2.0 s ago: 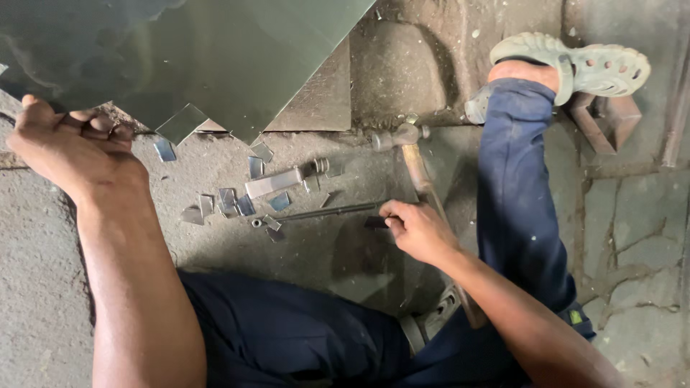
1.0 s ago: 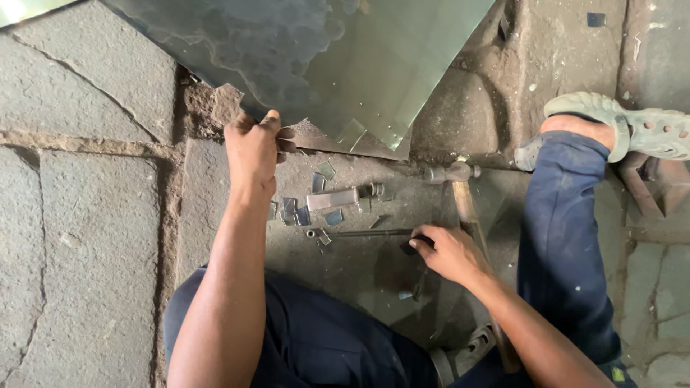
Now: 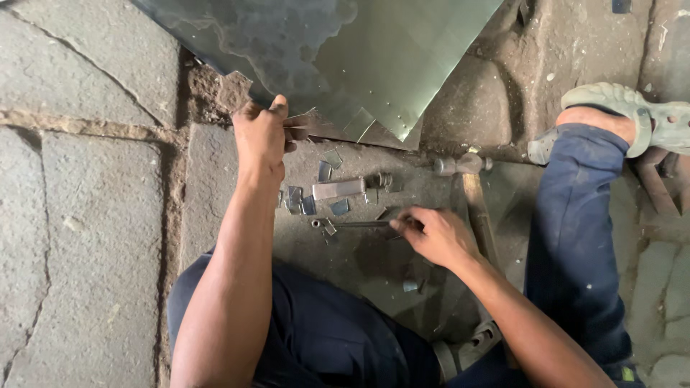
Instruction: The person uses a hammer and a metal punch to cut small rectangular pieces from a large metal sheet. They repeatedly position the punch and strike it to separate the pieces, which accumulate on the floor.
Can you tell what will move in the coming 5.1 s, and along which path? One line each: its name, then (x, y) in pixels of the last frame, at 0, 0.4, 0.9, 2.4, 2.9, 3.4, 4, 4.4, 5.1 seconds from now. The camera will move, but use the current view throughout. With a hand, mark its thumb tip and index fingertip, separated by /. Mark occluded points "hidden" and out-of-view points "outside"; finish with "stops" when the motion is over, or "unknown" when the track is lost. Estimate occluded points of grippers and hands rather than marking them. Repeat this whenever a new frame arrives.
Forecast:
large notched metal sheet: (326, 45) (323, 35) (328, 34) (345, 52) (344, 49) (345, 36) (345, 37) (351, 31) outside
thin steel punch: (377, 223) (377, 216) (377, 216) (369, 215) (369, 215) (369, 215) (369, 215) (376, 217) (320, 31)
small round steel die: (385, 180) (385, 180) (385, 180) (385, 180) (369, 178) (357, 118) hidden hidden hidden
left hand: (283, 95)/(287, 102) (304, 128)/(307, 138) (305, 122)/(305, 143) (329, 107)/(328, 129) (328, 101)/(332, 121) (327, 91)/(333, 111) (311, 96)/(318, 106) (306, 89)/(308, 109) (340, 64)/(335, 67)
right hand: (397, 225)/(403, 221) (393, 230)/(402, 211) (409, 222)/(403, 214) (387, 213)/(384, 205) (355, 201)/(355, 192) (356, 129)/(366, 121) (378, 184)/(377, 161) (390, 223)/(395, 206) (489, 197)/(507, 187)

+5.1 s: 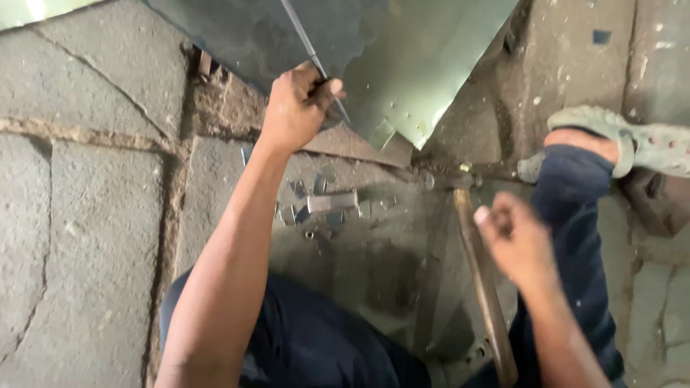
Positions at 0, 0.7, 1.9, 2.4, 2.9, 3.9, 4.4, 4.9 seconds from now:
thin steel punch: (315, 59) (307, 44) (341, 69) (349, 82) (335, 71) (304, 47) (344, 72) (349, 81)
wooden-handled ball-peen hammer: (472, 242) (463, 213) (579, 91) (632, 73) (454, 235) (444, 230) (554, 142) (476, 132)
left hand: (336, 88)/(331, 90) (336, 72)/(316, 74) (339, 92)/(332, 82) (338, 105)/(336, 86) (333, 93)/(324, 88) (327, 74)/(322, 74) (339, 95)/(333, 86) (337, 104)/(335, 94)
right hand: (480, 214)/(497, 205) (460, 245)/(457, 228) (521, 181)/(552, 134) (505, 164)/(565, 100) (447, 274)/(456, 239) (438, 265)/(441, 236) (513, 223)/(544, 169) (448, 181)/(487, 117)

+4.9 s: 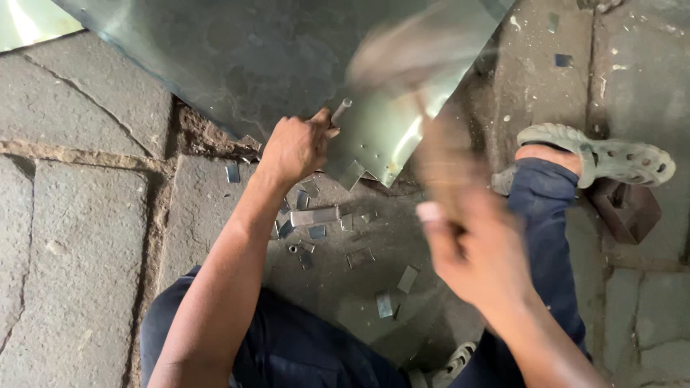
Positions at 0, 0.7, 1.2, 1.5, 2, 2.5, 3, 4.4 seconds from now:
large notched metal sheet: (296, 63) (296, 63) (303, 34) (283, 26) (290, 33) (298, 40) (311, 42) (294, 61)
thin steel punch: (335, 116) (207, 82) (239, 161) (234, 142) (229, 144) (235, 147) (235, 136) (202, 138)
wooden-handled ball-peen hammer: (444, 162) (418, 291) (412, 289) (405, 264) (406, 269) (406, 273) (327, 179) (394, 306)
left hand: (325, 136)/(323, 127) (260, 100)/(258, 87) (259, 153)/(254, 166) (254, 139)/(247, 154) (246, 148)/(242, 151) (264, 149)/(238, 155) (264, 150)/(238, 156) (206, 146)/(185, 154)
right hand: (423, 204)/(455, 149) (419, 296)/(410, 289) (410, 289)/(420, 273) (316, 201)/(324, 167) (373, 265)/(400, 229) (393, 303)/(400, 287) (326, 212)/(345, 169) (391, 292)/(384, 292)

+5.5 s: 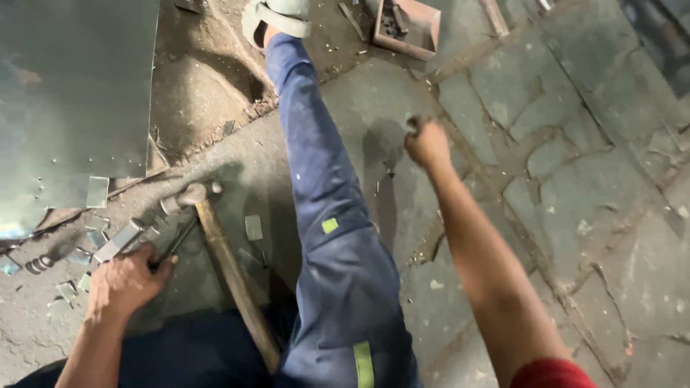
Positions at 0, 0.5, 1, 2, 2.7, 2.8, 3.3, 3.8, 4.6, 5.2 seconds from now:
large notched metal sheet: (65, 102) (65, 102) (65, 102) (61, 151) (82, 166) (92, 167) (107, 154) (120, 142) (32, 152) (46, 163)
thin steel punch: (172, 248) (161, 244) (169, 243) (91, 317) (91, 317) (91, 317) (91, 317) (91, 317) (91, 317) hidden
small rusty metal box: (406, 27) (396, 44) (420, 91) (388, 135) stops
left hand: (173, 261)/(155, 258) (160, 264)/(134, 269) (167, 260)/(142, 262) outside outside outside outside (6, 246)/(7, 245) (2, 249)/outside (13, 246)/(9, 246)
right hand: (410, 135)/(410, 123) (392, 78)/(398, 73) (409, 95)/(408, 87) (397, 101)/(397, 100) (247, 208)/(251, 204) (254, 204)/(255, 200) (289, 198)/(289, 193) (273, 216)/(266, 209) (98, 210)/(85, 210) (97, 209)/(84, 205)

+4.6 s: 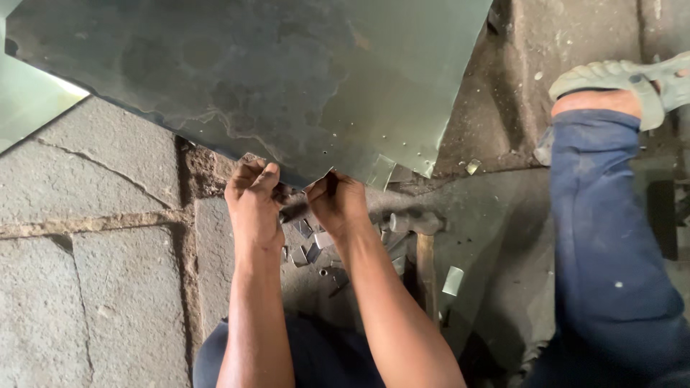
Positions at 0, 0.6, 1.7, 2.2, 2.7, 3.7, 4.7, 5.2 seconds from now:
large notched metal sheet: (264, 67) (270, 80) (268, 81) (276, 88) (272, 67) (272, 57) stops
left hand: (273, 168)/(269, 169) (278, 168)/(275, 167) (276, 167)/(269, 167) (301, 175)/(294, 151) (319, 176)/(323, 144) (317, 176)/(324, 152) (320, 173)/(325, 151) (323, 173)/(319, 121)
right hand: (332, 157)/(323, 153) (340, 158)/(328, 149) (339, 158)/(328, 155) (338, 157)/(328, 156) (336, 169)/(321, 160) (357, 140)/(348, 140) (360, 139)/(350, 139) (358, 139)/(340, 135)

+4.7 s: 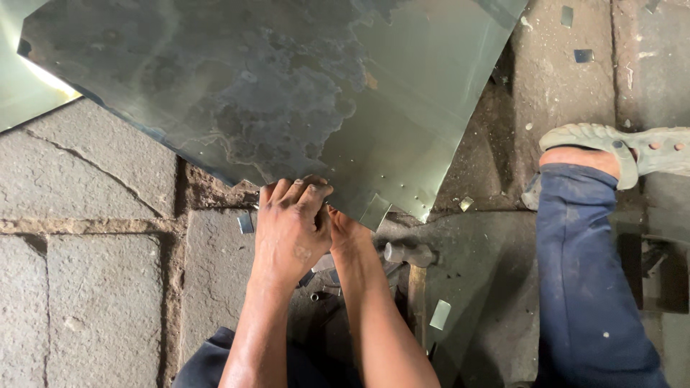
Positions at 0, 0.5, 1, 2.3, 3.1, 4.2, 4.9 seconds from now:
large notched metal sheet: (275, 81) (274, 83) (295, 54) (401, 41) (406, 87) (408, 112) (403, 42)
left hand: (320, 208)/(327, 188) (319, 208)/(323, 156) (305, 218)/(305, 193) (293, 182)/(309, 152) (318, 185)/(308, 146) (447, 326)/(453, 313) (372, 264)/(385, 256)
right hand: (353, 175)/(343, 174) (355, 177)/(337, 170) (458, 170)/(429, 159) (424, 168)/(423, 188) (343, 214)/(341, 198) (368, 204)/(335, 194) (369, 204)/(337, 186)

